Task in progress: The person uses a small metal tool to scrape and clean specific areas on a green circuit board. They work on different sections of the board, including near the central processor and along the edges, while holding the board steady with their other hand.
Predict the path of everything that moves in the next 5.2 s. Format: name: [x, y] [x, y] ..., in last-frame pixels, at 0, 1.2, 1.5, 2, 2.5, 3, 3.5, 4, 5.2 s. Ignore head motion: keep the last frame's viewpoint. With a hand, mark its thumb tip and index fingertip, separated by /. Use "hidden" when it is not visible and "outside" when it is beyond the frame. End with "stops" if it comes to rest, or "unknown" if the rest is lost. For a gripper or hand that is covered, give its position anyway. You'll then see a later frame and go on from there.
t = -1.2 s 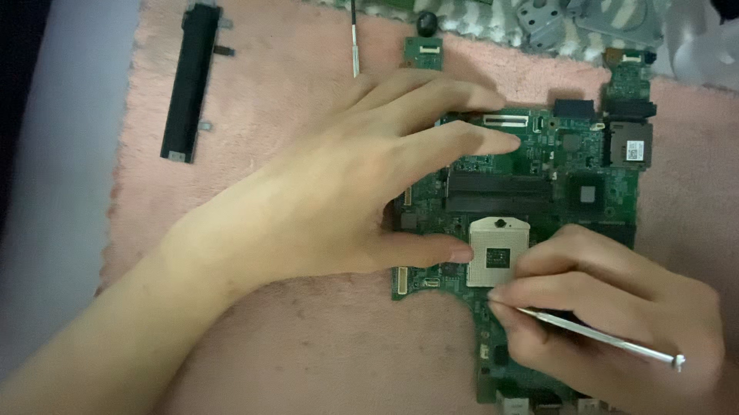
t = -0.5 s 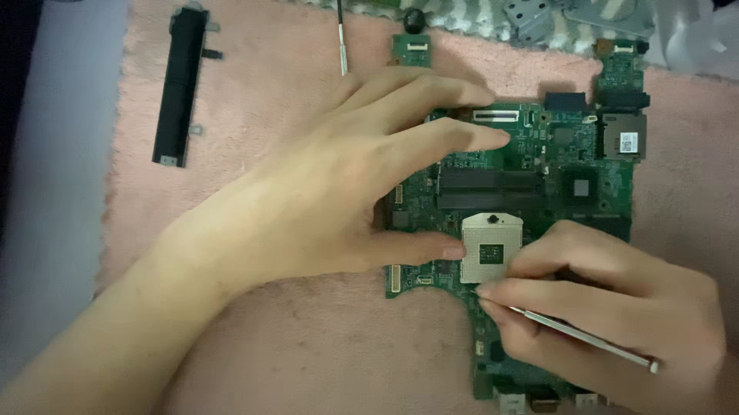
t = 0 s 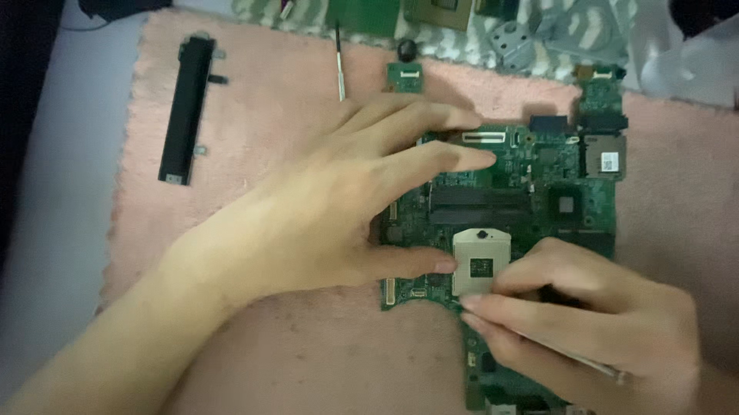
green laptop circuit board: [494, 227] [496, 227] [497, 226] [492, 231] [492, 227] [503, 227] [624, 259] [567, 254] [527, 241]
small silver precision screwdriver: [547, 342] [550, 344] [546, 344] [572, 336] [554, 383] outside outside outside [499, 407]
left hand: [452, 268]/[485, 163] [448, 195]/[480, 151] [443, 192]/[470, 164] [441, 198]/[468, 170] [451, 229]/[481, 156] [456, 222]/[511, 131] [541, 279]/[555, 154] [513, 276]/[524, 136] [477, 196]/[493, 158]
right hand: [477, 324]/[462, 300] [479, 317]/[473, 302] [480, 328]/[463, 292] [498, 322]/[471, 285] [499, 341]/[494, 331] [574, 380]/[573, 357] outside [550, 375]/[562, 365] [467, 353]/[478, 337]

